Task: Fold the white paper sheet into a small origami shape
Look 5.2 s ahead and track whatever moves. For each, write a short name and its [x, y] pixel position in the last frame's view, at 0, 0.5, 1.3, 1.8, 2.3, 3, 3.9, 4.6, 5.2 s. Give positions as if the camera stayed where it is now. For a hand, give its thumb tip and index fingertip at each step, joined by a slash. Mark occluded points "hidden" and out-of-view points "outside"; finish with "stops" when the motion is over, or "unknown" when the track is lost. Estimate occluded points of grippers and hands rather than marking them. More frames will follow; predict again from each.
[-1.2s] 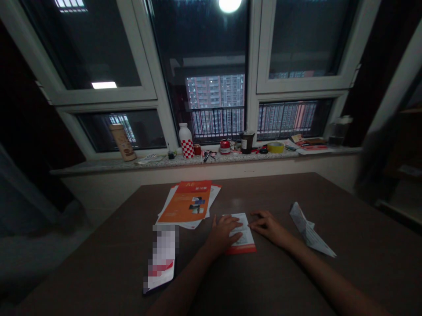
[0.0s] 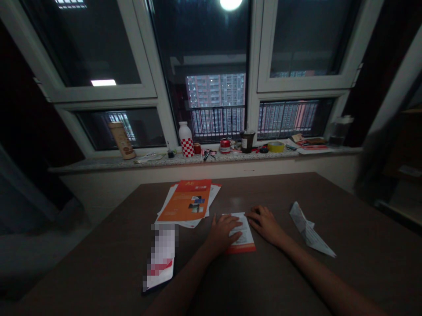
white paper sheet with orange edge: [239, 232] [239, 231] [238, 225] [235, 223] [235, 223] [234, 224] [236, 226] [237, 231] [238, 231]
left hand: [241, 234]/[243, 225] [245, 241]/[244, 225] [244, 233]/[242, 216] unknown
right hand: [249, 221]/[245, 215] [249, 225]/[246, 216] [251, 233]/[246, 217] [251, 235]/[246, 216] [252, 238]/[247, 216] [252, 229]/[249, 228] [251, 223]/[247, 222] [250, 218]/[245, 212] [250, 223]/[247, 216]

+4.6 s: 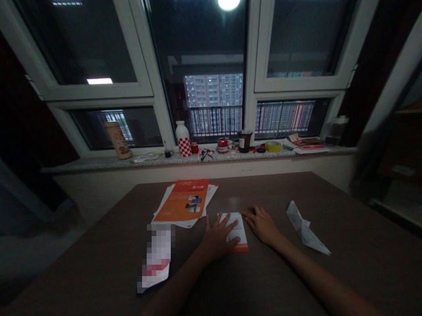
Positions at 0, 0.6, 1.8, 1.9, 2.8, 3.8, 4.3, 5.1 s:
white paper sheet with orange edge: [233, 231] [234, 231] [231, 222] [230, 222] [231, 224] [238, 224] [242, 225] [235, 212]
right hand: [246, 218]/[241, 213] [246, 223]/[243, 217] [247, 233]/[243, 217] [247, 234]/[243, 216] [249, 232]/[242, 229] [250, 227]/[248, 222] [253, 219]/[249, 219] [248, 233]/[247, 227]

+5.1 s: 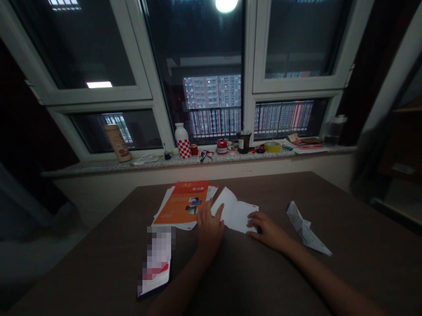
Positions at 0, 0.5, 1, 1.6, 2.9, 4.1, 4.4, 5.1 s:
left hand: [220, 220]/[222, 204] [230, 227]/[233, 222] [233, 232]/[237, 226] [238, 237]/[237, 230] [234, 229]/[238, 222] [235, 231]/[239, 227] [234, 231]/[238, 225] [234, 230]/[237, 222]
right hand: [249, 234]/[248, 228] [250, 235]/[247, 225] [250, 235]/[242, 222] [249, 238]/[243, 228] [250, 223]/[245, 218] [246, 230]/[238, 221] [247, 231]/[238, 225] [246, 232]/[239, 227]

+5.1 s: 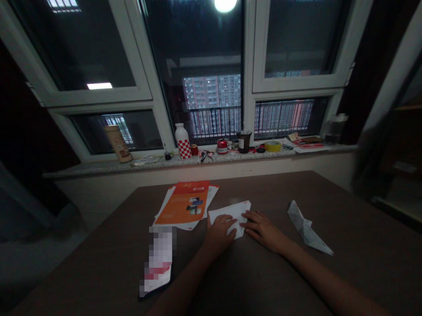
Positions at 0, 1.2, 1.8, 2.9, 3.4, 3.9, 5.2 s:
right hand: [247, 232]/[239, 226] [249, 235]/[240, 232] [250, 238]/[241, 236] [252, 238]/[242, 237] stops

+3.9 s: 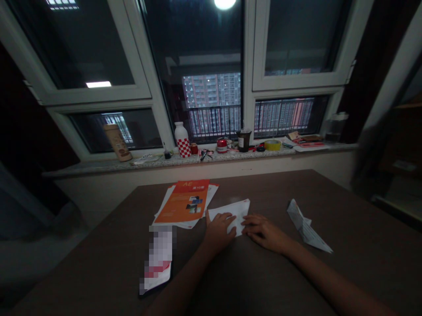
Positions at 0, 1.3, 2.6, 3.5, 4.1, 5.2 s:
right hand: [250, 236]/[243, 236] [249, 238]/[242, 238] [247, 235]/[241, 236] [250, 239]/[241, 237] [250, 241]/[241, 238] [247, 235]/[239, 225]

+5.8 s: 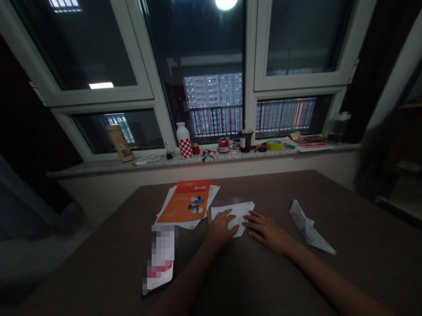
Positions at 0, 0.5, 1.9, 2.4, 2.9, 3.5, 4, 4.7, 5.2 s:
left hand: [238, 225]/[237, 218] [240, 226]/[238, 219] [242, 234]/[239, 217] [242, 234]/[239, 216] [243, 234]/[239, 217] [242, 235]/[239, 217] [242, 235]/[240, 217] [242, 234]/[239, 217] [238, 228]/[239, 217]
right hand: [250, 235]/[242, 226] [250, 235]/[242, 226] [251, 233]/[243, 227] [251, 235]/[243, 230] [251, 231]/[246, 230] [253, 222]/[250, 220] [256, 218]/[254, 215] [253, 233]/[245, 230] [251, 237]/[243, 235]

